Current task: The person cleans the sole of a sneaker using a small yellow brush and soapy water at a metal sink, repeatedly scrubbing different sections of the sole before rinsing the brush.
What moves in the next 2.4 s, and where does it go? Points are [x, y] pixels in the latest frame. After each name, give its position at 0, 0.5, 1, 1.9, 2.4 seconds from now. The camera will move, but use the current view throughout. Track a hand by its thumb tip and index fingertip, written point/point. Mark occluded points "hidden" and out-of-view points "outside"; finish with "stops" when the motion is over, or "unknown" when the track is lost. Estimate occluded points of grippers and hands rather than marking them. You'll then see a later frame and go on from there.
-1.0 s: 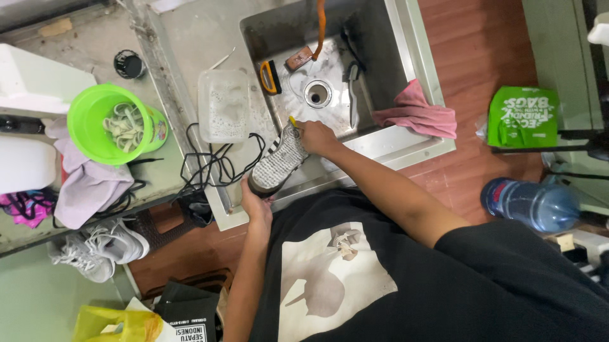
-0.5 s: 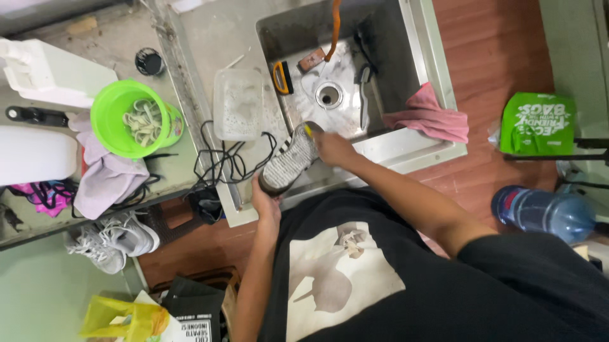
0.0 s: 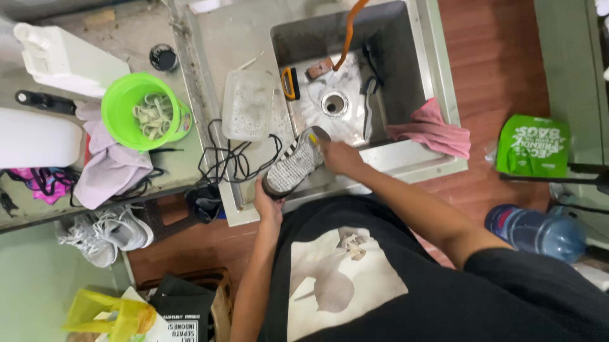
small yellow brush: [315, 141] [309, 128] [311, 131] [326, 155] [324, 147]
right hand: [325, 152]/[329, 154] [314, 138]/[308, 132] [320, 144]/[311, 136] [337, 168]/[328, 159] [331, 155]/[326, 151]

